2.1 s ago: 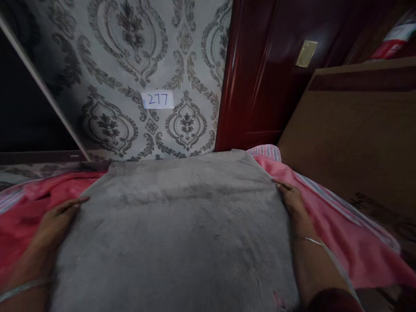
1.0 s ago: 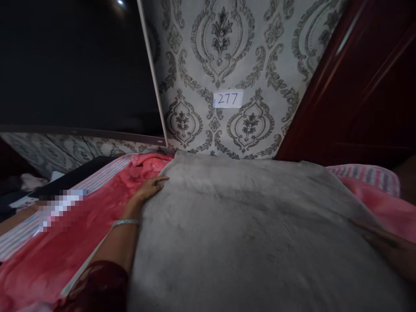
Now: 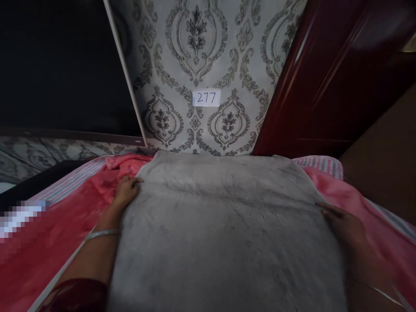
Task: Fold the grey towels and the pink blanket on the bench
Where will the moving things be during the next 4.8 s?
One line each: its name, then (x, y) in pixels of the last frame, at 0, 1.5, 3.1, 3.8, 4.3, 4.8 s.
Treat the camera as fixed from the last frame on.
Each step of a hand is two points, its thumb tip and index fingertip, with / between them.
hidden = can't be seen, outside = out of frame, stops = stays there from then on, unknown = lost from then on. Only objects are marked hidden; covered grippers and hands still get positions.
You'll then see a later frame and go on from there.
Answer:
grey towel: (221, 230) (219, 223) (221, 224) (217, 223) stops
left hand: (137, 184)/(142, 182) (175, 183)/(177, 186) (176, 190)/(167, 192) (166, 185)/(161, 189) (163, 185)/(160, 186) (161, 189)/(159, 191)
right hand: (326, 209)/(320, 207) (282, 196)/(274, 198) (281, 199)/(280, 202) (303, 207)/(303, 209) (304, 207)/(301, 204) (300, 210)/(299, 210)

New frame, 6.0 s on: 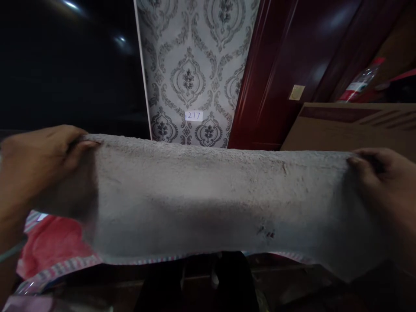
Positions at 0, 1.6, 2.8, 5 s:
grey towel: (218, 199) (210, 212) (177, 202) (177, 202)
pink fleece blanket: (55, 243) (55, 243) (193, 159) (187, 165)
left hand: (92, 138)/(90, 138) (138, 190)/(143, 189) (169, 157)/(167, 152) (143, 161)/(140, 160)
right hand: (352, 158)/(339, 156) (240, 195)/(238, 191) (217, 158)/(219, 152) (216, 162)/(218, 158)

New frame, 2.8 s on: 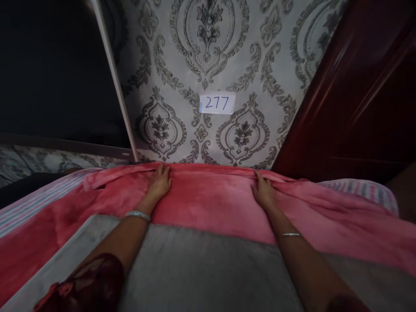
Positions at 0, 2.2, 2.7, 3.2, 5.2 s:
pink fleece blanket: (211, 201) (197, 205) (196, 205) (196, 205) (224, 194)
left hand: (169, 175)/(169, 164) (130, 178)/(125, 176) (132, 182)/(133, 176) (132, 183)/(134, 179) unknown
right hand: (255, 181)/(257, 169) (252, 185)/(253, 178) (251, 185)/(253, 177) (252, 185)/(253, 178) (246, 186)/(247, 178)

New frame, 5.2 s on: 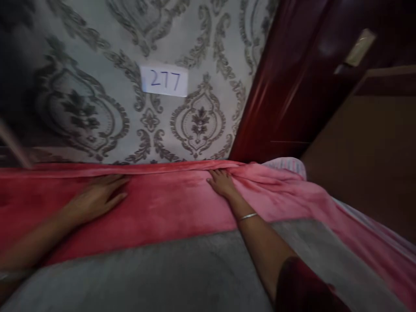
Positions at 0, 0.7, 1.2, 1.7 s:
pink fleece blanket: (172, 204) (185, 201) (186, 202) (191, 199)
right hand: (209, 179)/(209, 171) (256, 165)/(258, 159) (258, 177)/(257, 176) (261, 164)/(263, 152)

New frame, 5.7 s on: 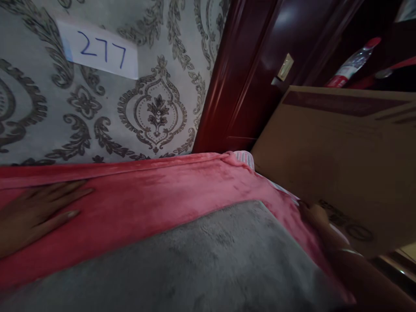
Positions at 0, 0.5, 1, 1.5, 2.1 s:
pink fleece blanket: (146, 199) (160, 193) (125, 206) (130, 228) (130, 228)
right hand: (298, 202)/(294, 203) (329, 229)/(332, 235) (374, 245)/(361, 240) (270, 278)/(257, 247) (267, 285)/(253, 253)

